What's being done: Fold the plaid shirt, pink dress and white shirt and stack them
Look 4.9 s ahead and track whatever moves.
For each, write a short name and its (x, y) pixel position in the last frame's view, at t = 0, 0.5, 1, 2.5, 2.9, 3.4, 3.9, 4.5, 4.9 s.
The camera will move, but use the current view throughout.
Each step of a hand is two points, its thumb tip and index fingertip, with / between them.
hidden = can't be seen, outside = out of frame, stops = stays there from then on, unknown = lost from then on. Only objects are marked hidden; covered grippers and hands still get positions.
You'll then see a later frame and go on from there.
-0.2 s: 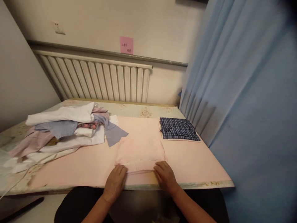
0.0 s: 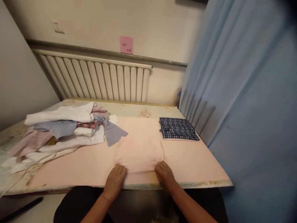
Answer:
left hand: (124, 172)/(126, 175) (136, 172)/(139, 169) (137, 175)/(141, 166) (132, 173)/(130, 161) stops
right hand: (158, 169)/(155, 173) (152, 171)/(145, 168) (147, 174)/(140, 167) (144, 174)/(146, 161) (149, 171)/(149, 159) stops

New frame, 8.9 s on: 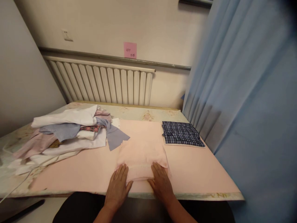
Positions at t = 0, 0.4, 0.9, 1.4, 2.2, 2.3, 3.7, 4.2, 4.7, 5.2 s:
left hand: (131, 180)/(129, 167) (131, 180)/(129, 167) (131, 180)/(129, 167) (131, 180)/(129, 167) (131, 180)/(129, 167) (131, 180)/(129, 167) (145, 162)/(145, 153) (143, 161)/(144, 153) (129, 159)/(125, 153) (124, 157)/(118, 153)
right hand: (151, 179)/(151, 166) (152, 179)/(151, 166) (151, 178)/(151, 166) (152, 179)/(151, 166) (152, 179)/(151, 166) (152, 179)/(151, 166) (158, 176)/(158, 164) (148, 163)/(146, 157) (157, 162)/(158, 156) (162, 160)/(166, 152)

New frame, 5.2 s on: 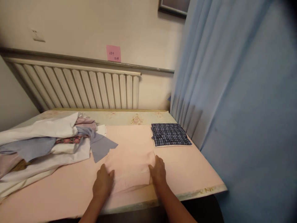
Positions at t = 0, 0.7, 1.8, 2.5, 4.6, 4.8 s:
pink dress: (131, 168) (148, 147) (169, 132) (169, 131) (173, 135) (173, 135)
left hand: (111, 169)/(104, 165) (134, 144)/(133, 140) (160, 131)/(158, 130) unknown
right hand: (152, 165)/(156, 156) (166, 141)/(163, 137) (185, 133)/(183, 131) (176, 132)/(174, 128) (168, 139)/(166, 137) (163, 143)/(163, 140)

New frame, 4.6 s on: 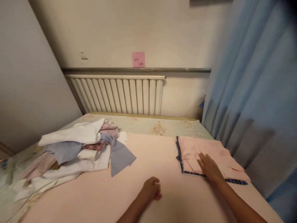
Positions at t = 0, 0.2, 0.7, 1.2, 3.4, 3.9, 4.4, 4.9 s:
white shirt: (76, 134) (76, 134) (76, 134) (75, 137) (116, 173) (129, 172) (151, 171) (141, 172)
left hand: (162, 185)/(160, 181) (147, 187)/(146, 185) (120, 176)/(124, 175) (119, 172)/(123, 172) unknown
right hand: (201, 163)/(197, 159) (194, 168)/(193, 162) (132, 161)/(129, 160) (90, 149)/(89, 139) (125, 186)/(129, 175) unknown

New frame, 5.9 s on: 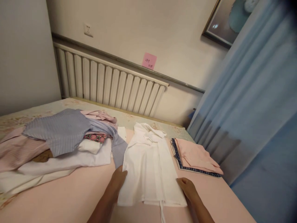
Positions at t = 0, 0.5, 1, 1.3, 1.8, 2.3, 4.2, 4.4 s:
white shirt: (148, 167) (148, 171) (145, 184) (146, 185) (146, 184) (146, 185) (145, 172) (145, 172)
left hand: (128, 174)/(129, 167) (119, 175)/(123, 170) (120, 192)/(124, 186) (122, 179)/(123, 174) (122, 172)/(123, 170) (120, 172)/(122, 172) (123, 170)/(125, 170) (124, 170)/(125, 170)
right hand: (178, 178)/(178, 184) (182, 184)/(180, 186) (188, 198)/(186, 200) (187, 195)/(184, 197) (189, 196)/(186, 195) (189, 197)/(186, 195) (157, 154)/(157, 148) (155, 157)/(154, 151)

